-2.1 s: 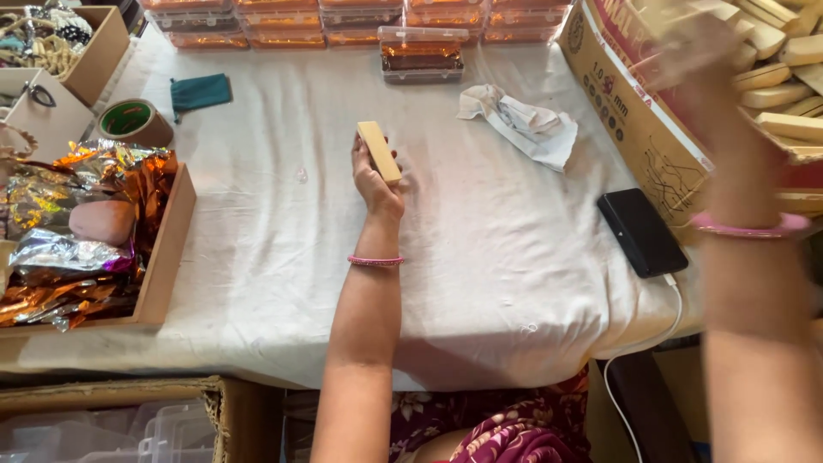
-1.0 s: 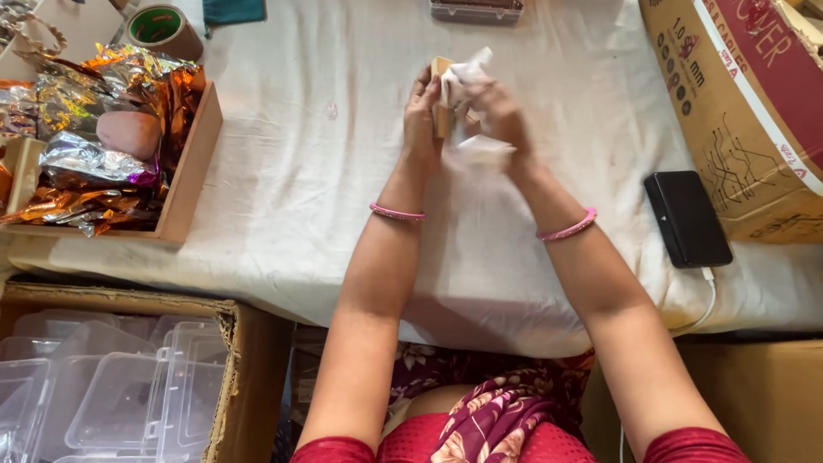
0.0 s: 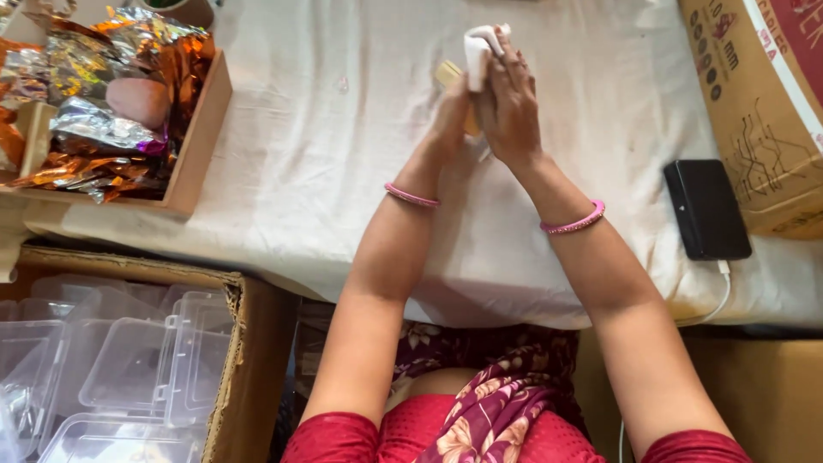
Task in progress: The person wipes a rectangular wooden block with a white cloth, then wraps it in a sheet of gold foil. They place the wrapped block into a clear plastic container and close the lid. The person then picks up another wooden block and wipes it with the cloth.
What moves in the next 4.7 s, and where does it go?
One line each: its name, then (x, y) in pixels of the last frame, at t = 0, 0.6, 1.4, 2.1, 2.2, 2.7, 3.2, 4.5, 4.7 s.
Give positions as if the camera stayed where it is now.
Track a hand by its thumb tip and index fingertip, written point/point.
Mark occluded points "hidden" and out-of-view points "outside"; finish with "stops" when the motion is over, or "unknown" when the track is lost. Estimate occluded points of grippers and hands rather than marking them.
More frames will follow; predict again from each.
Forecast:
rectangular wooden block: (473, 113) (483, 73) (449, 53) (464, 83) (478, 97) (467, 83) (457, 68) (440, 60) (472, 84)
white cloth: (482, 55) (484, 121) (470, 73) (504, 59) (537, 42) (517, 63) (453, 107) (468, 93) (506, 73)
left hand: (467, 63)/(491, 56) (473, 58)/(488, 40) (388, 49)/(438, 30) (427, 46)/(474, 37) (458, 50)/(497, 51) (432, 52)/(492, 43) (394, 56)/(443, 35) (413, 56)/(440, 50) (471, 68)/(478, 46)
right hand: (494, 79)/(494, 49) (484, 87)/(480, 86) (436, 109)/(429, 78) (475, 106)/(461, 84) (497, 79)/(494, 59) (477, 98)/(483, 59) (455, 123)/(449, 115) (450, 117)/(431, 99) (506, 79)/(494, 51)

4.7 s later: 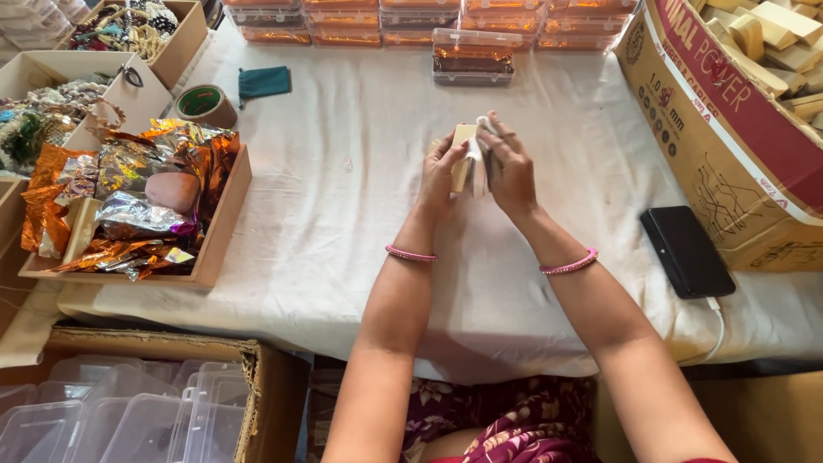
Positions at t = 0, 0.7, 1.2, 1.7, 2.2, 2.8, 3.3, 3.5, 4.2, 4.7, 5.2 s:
rectangular wooden block: (460, 156) (411, 152) (409, 166) (409, 166) (409, 166) (409, 166) hidden hidden hidden (455, 155) (439, 151)
rectangular wooden block: (441, 152) (441, 152) (469, 176) (461, 153) (454, 130) (467, 144) (478, 155) (477, 158) hidden hidden (468, 161)
white cloth: (478, 148) (460, 185) (494, 144) (464, 143) (453, 152) (495, 131) (484, 152) (494, 144) (453, 134) (473, 141) (500, 147)
left hand: (459, 142)/(464, 125) (419, 151)/(406, 129) (468, 170)/(469, 149) (436, 141)/(452, 131) (419, 136)/(448, 133) (471, 151)/(484, 147) (454, 147)/(444, 126) (416, 165)/(412, 142) (447, 144)/(450, 123) (443, 132)/(451, 121) (426, 137)/(434, 125)
right hand: (489, 149)/(476, 129) (455, 184)/(458, 156) (505, 140)/(502, 125) (464, 163)/(450, 146) (449, 177)/(434, 162) (471, 149)/(477, 121) (486, 139)/(477, 137) (483, 149)/(493, 120) (433, 189)/(431, 154) (469, 171)/(477, 139) (495, 139)/(499, 129)

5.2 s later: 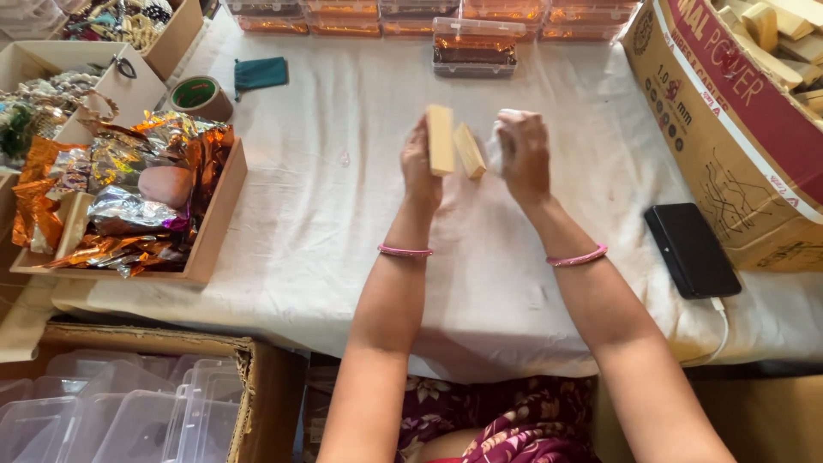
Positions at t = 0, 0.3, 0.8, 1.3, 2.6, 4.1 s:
rectangular wooden block: (440, 140) (423, 149) (449, 158) (478, 167) (483, 155) (426, 144)
rectangular wooden block: (469, 150) (464, 140) hidden hidden hidden (444, 132)
white cloth: (503, 136) (480, 158) (437, 137) (498, 126) (499, 129) (454, 176)
left hand: (426, 126)/(434, 113) (410, 121)/(423, 121) (404, 129)/(441, 123) (496, 162)/(503, 146) (481, 143)/(494, 129) (418, 129)/(439, 122)
right hand: (497, 128)/(501, 117) (474, 154)/(476, 136) (437, 181)/(425, 155) (512, 117)/(510, 108) (502, 122)/(510, 104) (459, 175)/(452, 158)

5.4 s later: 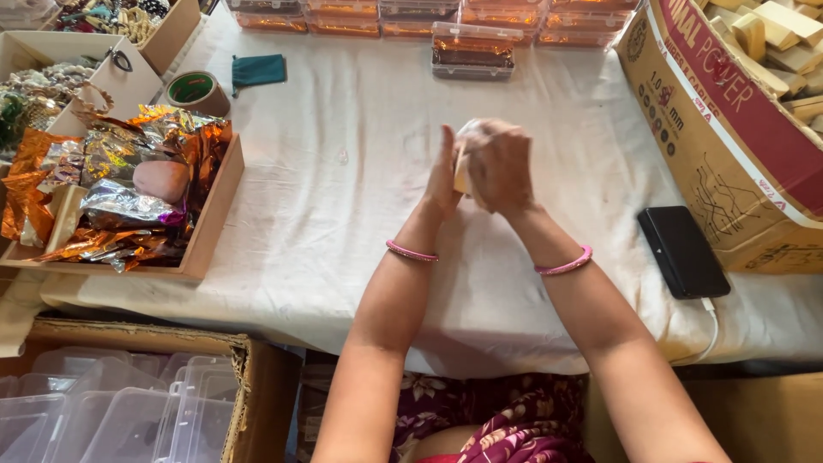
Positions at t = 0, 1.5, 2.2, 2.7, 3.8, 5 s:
rectangular wooden block: (462, 167) (356, 131) (305, 97) (310, 106) (278, 115) (290, 96)
rectangular wooden block: hidden (404, 153) (376, 115) (392, 122) hidden (316, 93)
white cloth: (471, 139) (503, 152) (503, 152) (503, 152) (503, 152) (324, 108)
clear plastic container with foil-wrapped contents: (475, 51) (465, 48) (414, 47) outside outside hidden
left hand: (441, 131)/(482, 140) (405, 155)/(410, 148) (379, 120)/(383, 111) (392, 129)/(400, 120) (391, 127)/(401, 120) (292, 77)/(319, 85)
right hand: (458, 163)/(458, 155) (493, 65)/(485, 37) (452, 67)/(443, 56) outside outside (343, 109)/(336, 84)

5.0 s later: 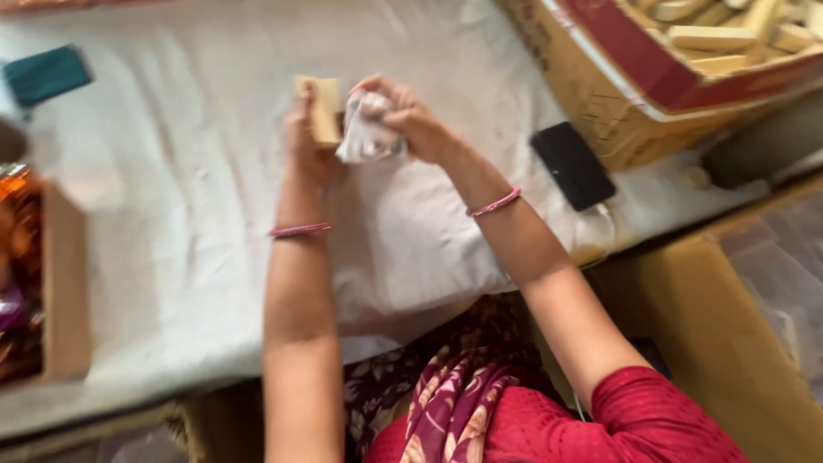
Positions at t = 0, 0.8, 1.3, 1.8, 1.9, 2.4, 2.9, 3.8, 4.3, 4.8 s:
rectangular wooden block: (318, 111) (401, 148) (461, 175) (493, 178) (482, 157) (426, 190) stops
rectangular wooden block: (332, 103) (424, 164) (483, 203) (483, 203) (483, 203) (475, 166) (438, 162) (443, 128) (443, 136) (444, 143)
white cloth: (369, 129) (445, 111) (458, 142) (504, 142) (523, 142) (516, 154) (473, 128) (451, 154) (466, 160) (448, 168)
left hand: (302, 86)/(328, 92) (392, 92)/(434, 85) (405, 126)/(451, 121) (456, 138)/(467, 140) (460, 150)/(447, 135) (481, 171)/(470, 141) (428, 129)/(443, 133) (410, 125)/(441, 123) (437, 128)/(446, 149) (396, 132)/(439, 135)
right hand: (364, 120)/(356, 94) (416, 133)/(422, 93) (451, 160)/(448, 130) (483, 146)/(485, 125) (508, 135)/(513, 116) (512, 134)/(522, 109) (448, 158)/(454, 121) (443, 179)/(442, 160) (458, 171)/(454, 162) (440, 188)/(434, 177)

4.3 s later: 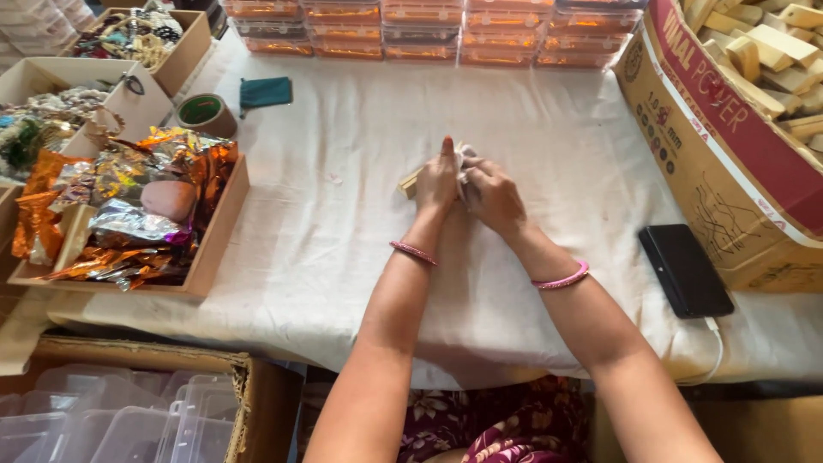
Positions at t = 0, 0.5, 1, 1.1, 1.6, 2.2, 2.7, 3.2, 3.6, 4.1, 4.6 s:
rectangular wooden block: (410, 183) (410, 183) (410, 183) (410, 183) (429, 180) (444, 177) (431, 156) (417, 187) stops
rectangular wooden block: (452, 146) (452, 153) (456, 153) (447, 181) (450, 186) (450, 186) (450, 186) (461, 180) (469, 176) (469, 178) (461, 161)
white cloth: (464, 165) (442, 169) (442, 169) (467, 151) (467, 174) (452, 155) (474, 158) (480, 146) (492, 143) (484, 138) (474, 144)
left hand: (448, 139)/(458, 161) (408, 142)/(451, 147) (410, 142)/(456, 146) (421, 143)/(464, 153) (443, 160)/(434, 146) (437, 145)/(455, 144) (447, 160)/(427, 149) (465, 160)/(454, 136) (460, 154)/(473, 150) (456, 148)/(477, 171) (446, 145)/(472, 159)
right hand: (466, 181)/(463, 171) (446, 195)/(440, 184) (451, 196)/(443, 190) (473, 173)/(465, 161) (469, 186)/(463, 174) (462, 181)/(451, 159) (480, 173)/(469, 163) (485, 161)/(482, 146) (490, 168)/(491, 158) (486, 165)/(484, 151) (452, 185)/(469, 147)

